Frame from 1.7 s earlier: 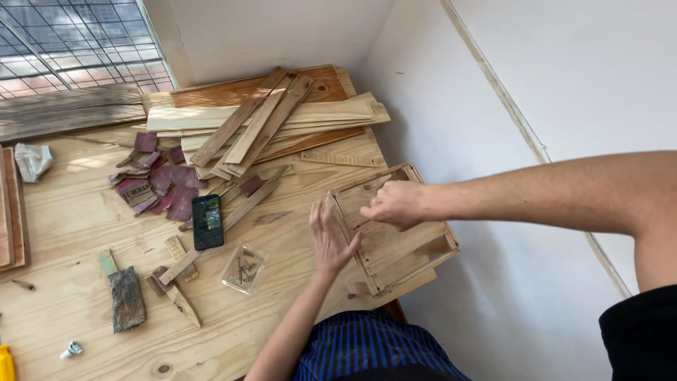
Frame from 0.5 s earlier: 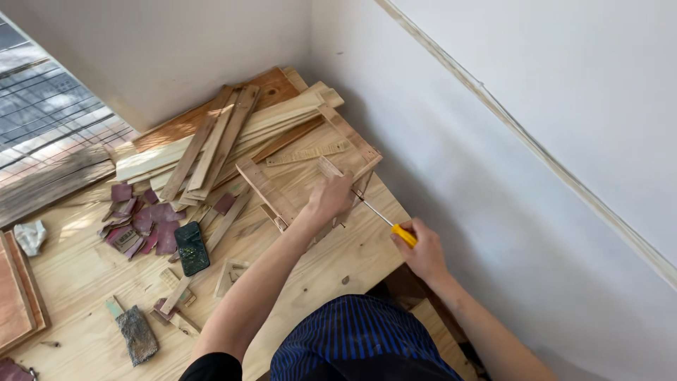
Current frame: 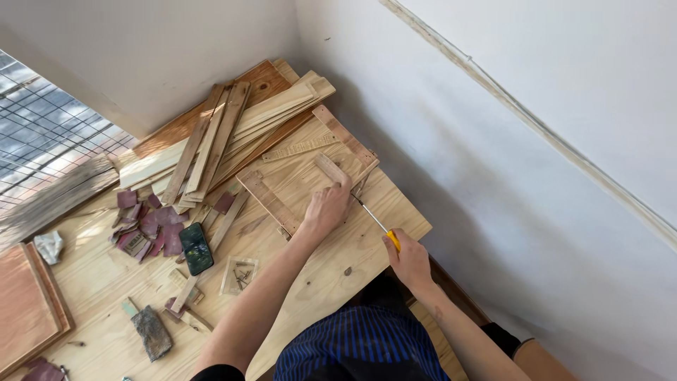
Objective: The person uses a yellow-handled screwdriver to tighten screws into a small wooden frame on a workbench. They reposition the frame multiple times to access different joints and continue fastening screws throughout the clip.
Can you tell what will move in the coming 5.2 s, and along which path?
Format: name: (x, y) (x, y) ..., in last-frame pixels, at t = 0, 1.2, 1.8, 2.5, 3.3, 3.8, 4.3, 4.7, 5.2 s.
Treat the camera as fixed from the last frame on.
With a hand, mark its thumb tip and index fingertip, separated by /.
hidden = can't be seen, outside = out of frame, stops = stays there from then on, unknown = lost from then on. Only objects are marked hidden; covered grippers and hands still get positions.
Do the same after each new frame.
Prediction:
right hand: (384, 237)/(389, 238) (383, 238)/(390, 239) (386, 229)/(382, 244) (382, 237)/(388, 241) (382, 230)/(386, 242) (385, 228)/(379, 248) (384, 230)/(381, 248) (385, 229)/(385, 247) (388, 224)/(382, 242)

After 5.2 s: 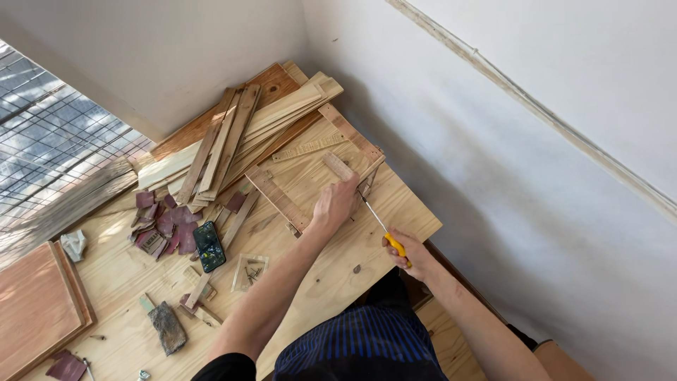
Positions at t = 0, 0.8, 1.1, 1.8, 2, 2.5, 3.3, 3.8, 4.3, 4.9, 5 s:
yellow-handled screwdriver: (387, 234) (390, 223) (390, 231) (387, 225) (385, 234) (387, 229) (388, 214) (384, 221) (385, 227) (384, 217) (383, 217)
right hand: (392, 223)/(387, 241) (388, 232)/(396, 230) (392, 228)/(392, 235) (388, 232)/(395, 232) (388, 228)/(391, 233) (389, 222)/(390, 231) (389, 221)/(400, 224) (387, 224)/(393, 229) stops

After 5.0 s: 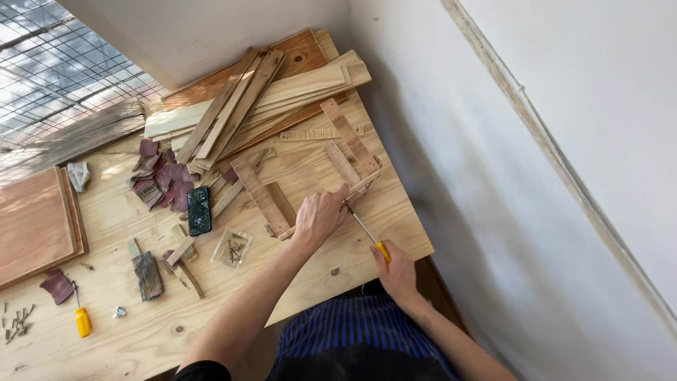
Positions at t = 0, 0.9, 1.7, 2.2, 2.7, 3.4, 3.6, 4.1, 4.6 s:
right hand: (370, 245)/(376, 249) (370, 247)/(376, 263) (362, 250)/(367, 265) (369, 242)/(374, 258) (364, 246)/(372, 260) (369, 239)/(364, 260) (364, 243)/(376, 259) (369, 239)/(375, 251) (363, 244)/(373, 253)

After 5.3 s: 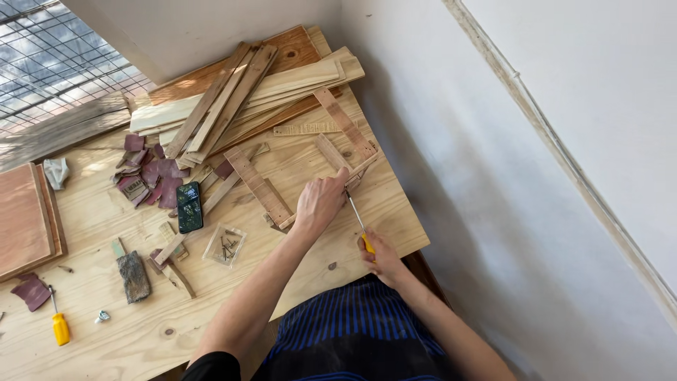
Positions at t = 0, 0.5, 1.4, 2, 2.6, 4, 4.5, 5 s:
yellow-handled screwdriver: (362, 228) (361, 223) (366, 220) (366, 220) (366, 217) (365, 220) (365, 215) (364, 212)
left hand: (337, 194)/(339, 186) (337, 191)/(339, 185) (336, 193)/(341, 182) (338, 193)/(340, 180) (333, 202)/(323, 190) (334, 198)/(323, 195) (340, 192)/(331, 188) (340, 193)/(331, 188)
right hand: (367, 228)/(362, 246) (363, 227)/(363, 247) (360, 228)/(367, 241) (364, 229)/(372, 241) (367, 224)/(372, 239) (372, 217)/(364, 239) (361, 226)/(372, 240) (363, 223)/(371, 231)

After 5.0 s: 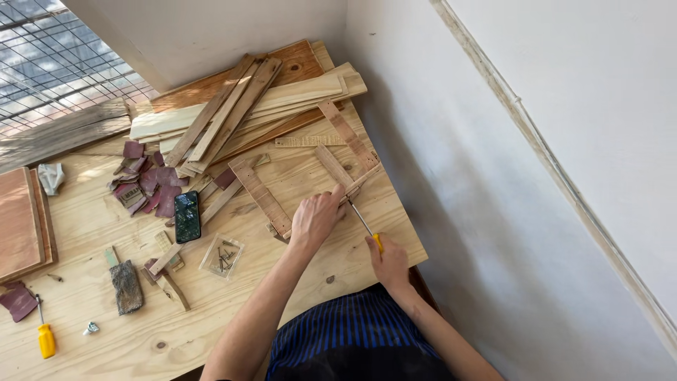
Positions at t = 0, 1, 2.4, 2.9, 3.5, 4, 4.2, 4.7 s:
right hand: (367, 239)/(374, 247) (362, 236)/(372, 257) (361, 232)/(365, 242) (365, 235)/(375, 248) (372, 229)/(363, 253) stops

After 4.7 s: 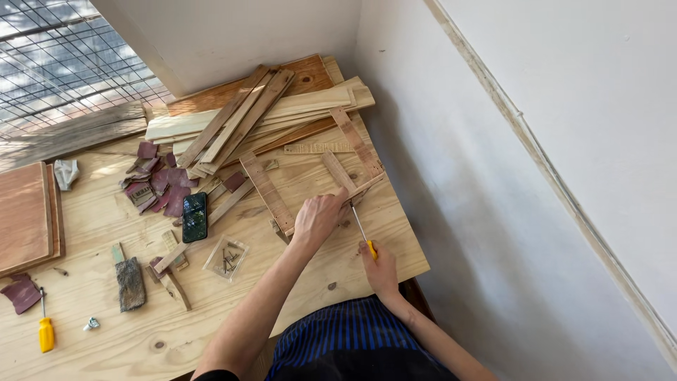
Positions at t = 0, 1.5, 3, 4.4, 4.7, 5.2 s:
yellow-handled screwdriver: (365, 236) (369, 229) (441, 222) (405, 243) (394, 243) (397, 243)
small wooden frame: (315, 183) (317, 182) (343, 217) (341, 181) stops
left hand: (343, 210)/(339, 205) (348, 201)/(338, 201) (376, 182)/(385, 162) (361, 212)/(360, 200) stops
right hand: (361, 242)/(359, 255) (367, 240)/(364, 253) (440, 235)/(432, 233) (407, 251)/(401, 252) (396, 251)/(391, 254) (400, 251)/(396, 255)

